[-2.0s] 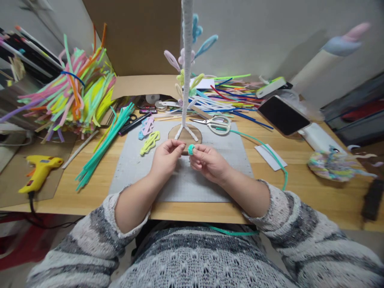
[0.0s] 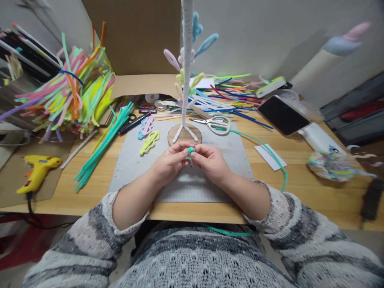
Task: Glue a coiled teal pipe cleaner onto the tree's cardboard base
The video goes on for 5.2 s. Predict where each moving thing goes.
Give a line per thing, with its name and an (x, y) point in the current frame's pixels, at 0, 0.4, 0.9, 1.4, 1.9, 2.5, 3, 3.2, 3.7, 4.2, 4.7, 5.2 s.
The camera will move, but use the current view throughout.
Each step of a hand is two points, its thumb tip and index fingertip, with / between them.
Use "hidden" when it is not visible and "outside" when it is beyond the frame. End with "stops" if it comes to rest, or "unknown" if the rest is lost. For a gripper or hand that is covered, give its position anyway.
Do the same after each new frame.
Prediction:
coiled teal pipe cleaner: (191, 150) (190, 151) (191, 149) (189, 149) (192, 148) (190, 149) (184, 148) (186, 152) (183, 167) (186, 161) (188, 156) (190, 152)
left hand: (191, 151)/(193, 147) (191, 150)/(190, 148) (190, 147)/(186, 153) (189, 147)/(188, 154) (190, 149)/(192, 148) (192, 150)/(185, 153) (187, 146)/(184, 151) (188, 151)/(187, 155) (189, 164)/(181, 169) (187, 149)/(187, 152) stops
right hand: (190, 154)/(191, 161) (189, 154)/(191, 160) (188, 152)/(194, 158) (189, 152)/(195, 158) (191, 150)/(196, 156) (189, 153)/(193, 158) (193, 144)/(189, 149) (195, 142)/(190, 147) (196, 143)/(191, 146) (189, 152)/(188, 150) (188, 153)/(191, 157) (198, 143)/(198, 147)

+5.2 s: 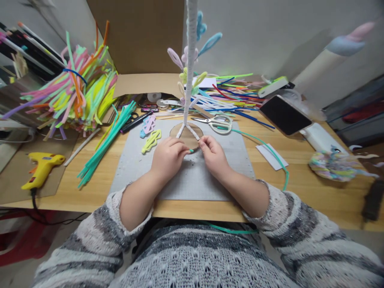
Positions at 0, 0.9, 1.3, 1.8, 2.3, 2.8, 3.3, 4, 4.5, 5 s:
coiled teal pipe cleaner: (191, 150) (186, 143) (190, 147) (191, 147) (194, 144) (195, 137) (186, 140) (186, 140) (186, 140) (191, 140)
pipe cleaner tree with round cardboard base: (189, 86) (189, 86) (189, 86) (189, 86) (189, 86) (189, 86) (189, 86) (193, 88) (196, 91) (197, 89)
left hand: (190, 150)/(188, 152) (187, 142)/(183, 145) (191, 147)/(186, 150) (189, 145)/(189, 149) (186, 143)/(183, 141) (175, 137)/(172, 140) (171, 135)/(168, 138) (166, 133)/(175, 138) (182, 147)/(178, 145) (160, 132)/(165, 140)
right hand: (200, 141)/(200, 145) (215, 135)/(221, 133) (191, 148)/(194, 153) (190, 148)/(195, 153) (194, 144)/(194, 149) (196, 138)/(196, 139) (193, 130)/(194, 129) (205, 138)/(207, 136) (202, 150)/(199, 144) (192, 159)/(187, 150)

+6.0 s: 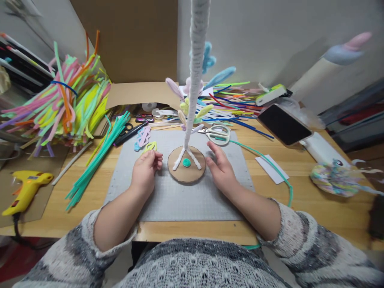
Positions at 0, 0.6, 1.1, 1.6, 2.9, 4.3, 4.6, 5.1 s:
yellow hot glue gun: (29, 186) (29, 186) (29, 186) (29, 186) (29, 186) hidden (205, 167) (210, 164)
left hand: (158, 151)/(160, 155) (165, 160)/(164, 151) (181, 170)/(185, 162) (186, 177)/(188, 161) (165, 157)/(166, 158) unknown

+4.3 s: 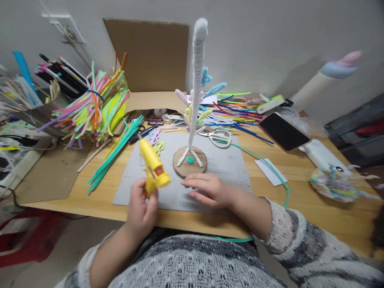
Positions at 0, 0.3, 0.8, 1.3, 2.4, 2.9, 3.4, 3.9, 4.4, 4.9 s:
yellow hot glue gun: hidden (208, 166) (215, 162) (214, 165) (211, 165) (217, 160) (215, 153) (216, 154) (219, 151) (222, 152)
long translucent glue stick: hidden hidden hidden hidden (215, 227) (198, 204) (198, 215) (194, 208) (191, 233) (213, 246)
right hand: (193, 196)/(181, 187) (195, 182)/(186, 171) (202, 177)/(197, 168) (203, 182)/(197, 170) (193, 184)/(190, 175) (197, 173)/(198, 163) (199, 165)/(205, 149) (200, 167)/(204, 151) (202, 163)/(208, 148) (205, 164)/(205, 154)

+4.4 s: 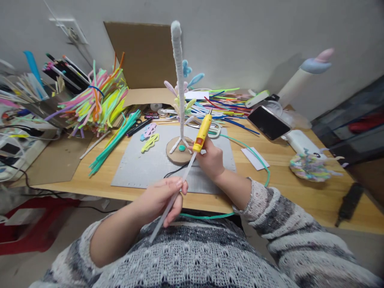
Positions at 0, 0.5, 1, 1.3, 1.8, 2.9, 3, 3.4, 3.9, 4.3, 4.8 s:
coiled teal pipe cleaner: (182, 148) (182, 148) (182, 148) (182, 148) (182, 148) (182, 147) (181, 148) (181, 149) (172, 136) stops
yellow hot glue gun: (202, 134) (202, 134) (203, 136) (203, 136) (203, 135) (227, 129) (225, 128) (217, 130) (207, 143) (197, 143) (197, 142)
long translucent glue stick: (173, 198) (190, 205) (194, 211) (195, 210) (203, 200) (256, 158) (256, 159) (251, 154) (242, 160) (239, 150) (237, 148)
left hand: (184, 181)/(185, 194) (200, 184)/(207, 189) (204, 172)/(208, 176) (208, 168)/(202, 172) (210, 159)/(206, 165) (178, 149)/(178, 148) (181, 151)/(182, 147) (183, 151)/(184, 149) (172, 134)/(170, 138) (173, 136)/(171, 138) (173, 137)/(172, 139)
right hand: (190, 148)/(196, 136) (191, 148)/(192, 140) (192, 150)/(192, 141) (193, 150)/(193, 140) (195, 152)/(194, 138) (220, 136)/(221, 131) (220, 136)/(220, 131) (210, 138)/(210, 132) (198, 147)/(196, 143) (193, 143)/(191, 150) (191, 141)/(193, 152)

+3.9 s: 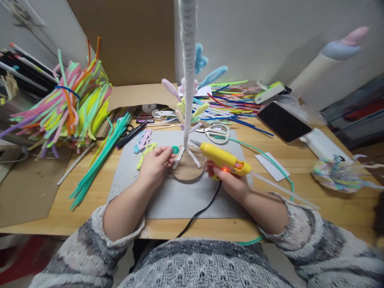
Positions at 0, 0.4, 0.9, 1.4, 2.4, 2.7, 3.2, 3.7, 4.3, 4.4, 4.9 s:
coiled teal pipe cleaner: (175, 150) (177, 150) (177, 150) (178, 150) (176, 150) (175, 149) (178, 151) (183, 156) (188, 161) stops
yellow hot glue gun: (224, 160) (210, 158) (209, 158) (210, 158) (208, 160) (207, 160) (211, 158) (224, 148) stops
long translucent glue stick: (283, 190) (273, 173) (272, 171) (272, 171) (278, 179) (279, 181) (278, 179) (275, 179) (272, 174) stops
left hand: (176, 148)/(172, 151) (178, 151)/(173, 152) (178, 152)/(175, 152) (178, 152)/(174, 153) (177, 152)/(174, 152) (176, 151)/(173, 151) (179, 153)/(175, 153) (183, 158)/(181, 159) (186, 165)/(185, 164) (183, 162)/(184, 161) (189, 177)/(190, 161)
right hand: (212, 166)/(209, 160) (205, 160)/(200, 166) (203, 159)/(204, 170) (204, 159)/(207, 173) (201, 162)/(200, 169) (199, 163)/(199, 168) (204, 161)/(201, 168) (225, 145)/(216, 153) (224, 141)/(216, 152) stops

